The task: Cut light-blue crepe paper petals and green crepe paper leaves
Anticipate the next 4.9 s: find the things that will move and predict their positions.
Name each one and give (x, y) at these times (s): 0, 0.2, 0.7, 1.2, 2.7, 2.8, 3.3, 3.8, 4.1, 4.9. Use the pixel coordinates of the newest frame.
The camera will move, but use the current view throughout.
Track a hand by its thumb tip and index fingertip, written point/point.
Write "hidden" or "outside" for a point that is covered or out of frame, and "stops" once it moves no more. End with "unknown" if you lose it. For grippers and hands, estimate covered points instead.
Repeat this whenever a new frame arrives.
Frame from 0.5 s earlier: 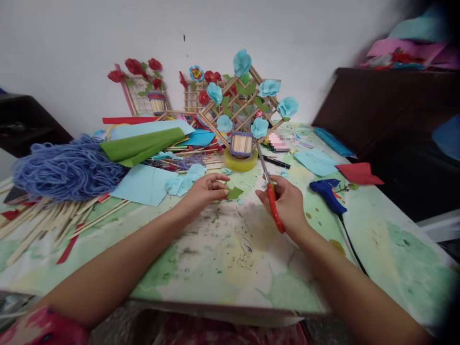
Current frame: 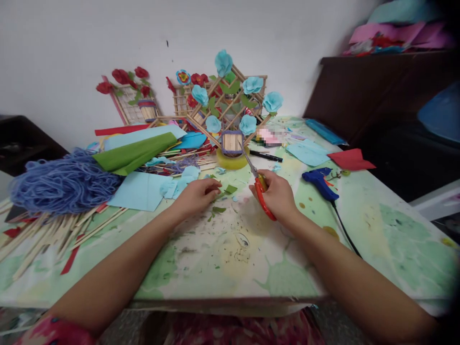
small green crepe paper piece: (231, 190) (231, 190) (228, 190) (238, 197) (246, 189) (245, 191) (240, 193) (243, 197) (242, 198) (239, 193)
left hand: (220, 193)/(224, 188) (223, 189)/(225, 185) (229, 194)/(232, 194) (242, 194)/(239, 196) (242, 199)/(245, 179) (243, 199)/(245, 179) (240, 197)/(238, 185) (242, 205)/(242, 187) (239, 201)/(240, 186) (243, 202)/(243, 196)
right hand: (253, 186)/(254, 174) (253, 186)/(253, 175) (251, 189)/(250, 177) (239, 202)/(242, 180) (248, 194)/(245, 181) (247, 195)/(244, 185) (246, 194)/(246, 182) (245, 191)/(248, 179) (248, 195)/(249, 179) (247, 189)/(252, 176)

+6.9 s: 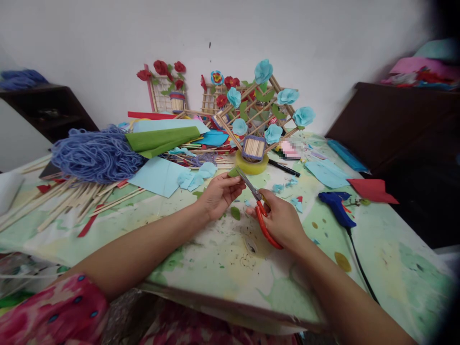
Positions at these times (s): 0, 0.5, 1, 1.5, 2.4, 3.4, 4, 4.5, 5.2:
left hand: (242, 180)/(240, 174) (239, 174)/(237, 173) (242, 177)/(241, 174) (242, 178)/(240, 175) (240, 173)/(238, 173) (243, 177)/(242, 177) (239, 174)/(237, 175) (238, 170)/(236, 174) (240, 175)/(237, 177)
right hand: (255, 209)/(256, 198) (256, 208)/(257, 196) (256, 210)/(255, 198) (254, 210)/(255, 203) (254, 211)/(257, 208) (254, 210)/(255, 203) (254, 210)/(256, 207) (253, 210)/(255, 207) (254, 210)/(258, 209)

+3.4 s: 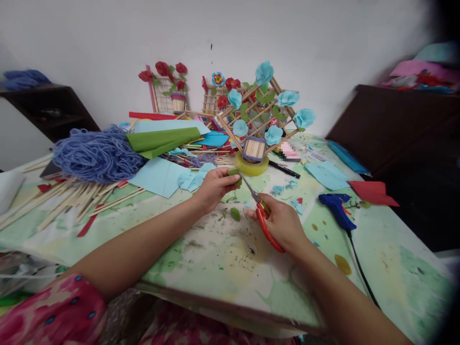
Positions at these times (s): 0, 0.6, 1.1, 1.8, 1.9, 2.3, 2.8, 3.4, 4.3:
left hand: (243, 178)/(242, 178) (239, 175)/(237, 176) (238, 171)/(236, 175) (240, 176)/(237, 178) (240, 175)/(237, 178) (238, 175)/(235, 176) (234, 171)/(233, 171) (236, 170)/(235, 172) (238, 172)/(237, 171)
right hand: (253, 211)/(255, 204) (254, 212)/(255, 208) (253, 212)/(255, 209) (254, 211)/(258, 211) (254, 211)/(259, 211) (253, 212)/(259, 213) (252, 212)/(257, 211) (253, 212)/(258, 212) (254, 212)/(256, 207)

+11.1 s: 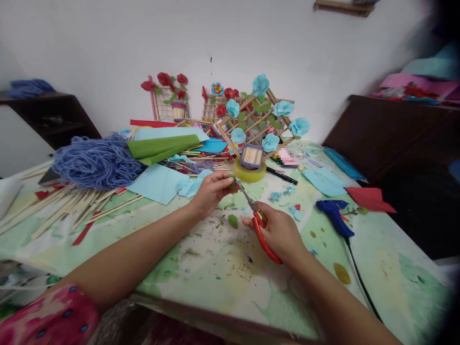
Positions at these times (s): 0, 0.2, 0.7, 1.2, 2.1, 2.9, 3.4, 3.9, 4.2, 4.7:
red and yellow handled scissors: (257, 215) (257, 215) (257, 214) (258, 214) (272, 209) (276, 205) (270, 207) (270, 209) (266, 207) (258, 212)
small green crepe paper piece: (234, 181) (234, 181) (234, 182) (234, 181) (251, 213) (253, 208) (249, 213) (247, 203) (240, 191) (231, 180)
left hand: (235, 180)/(234, 181) (236, 181)/(235, 182) (237, 183)/(237, 184) (235, 182)/(234, 182) (256, 221)/(256, 211) (250, 211)/(253, 200) (249, 216)/(258, 211) (252, 206)/(250, 205) (246, 194)/(242, 192) (239, 185)/(233, 178)
right hand: (248, 218)/(253, 215) (250, 219)/(253, 214) (248, 218)/(253, 215) (247, 219)/(254, 215) (255, 213)/(257, 196) (264, 210)/(264, 195) (258, 214)/(258, 199) (256, 210)/(259, 199) (257, 212)/(263, 197) (252, 216)/(257, 202)

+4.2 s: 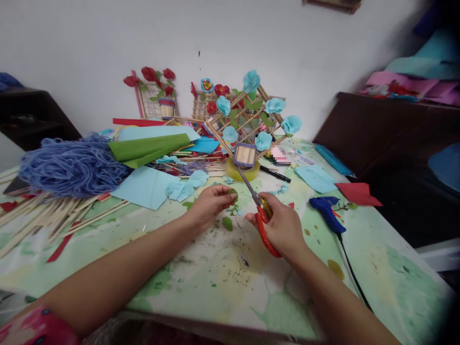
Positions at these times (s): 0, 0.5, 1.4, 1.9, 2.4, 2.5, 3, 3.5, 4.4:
red and yellow handled scissors: (260, 208) (253, 214) stops
small green crepe paper piece: (233, 194) (224, 182) stops
left hand: (239, 196)/(235, 194) (231, 187)/(226, 180) (231, 190)/(227, 179) (231, 189)/(222, 175) (231, 188)/(222, 176) (231, 187)/(222, 176) (230, 184)/(222, 176) (231, 189)/(226, 175) (228, 187)/(225, 172)
right hand: (251, 214)/(257, 198) (246, 218)/(251, 203) (246, 219)/(249, 200) (245, 219)/(248, 200) (247, 219)/(247, 205) (247, 219)/(247, 206) (247, 219)/(248, 210) (247, 219)/(248, 206) (247, 219)/(247, 210)

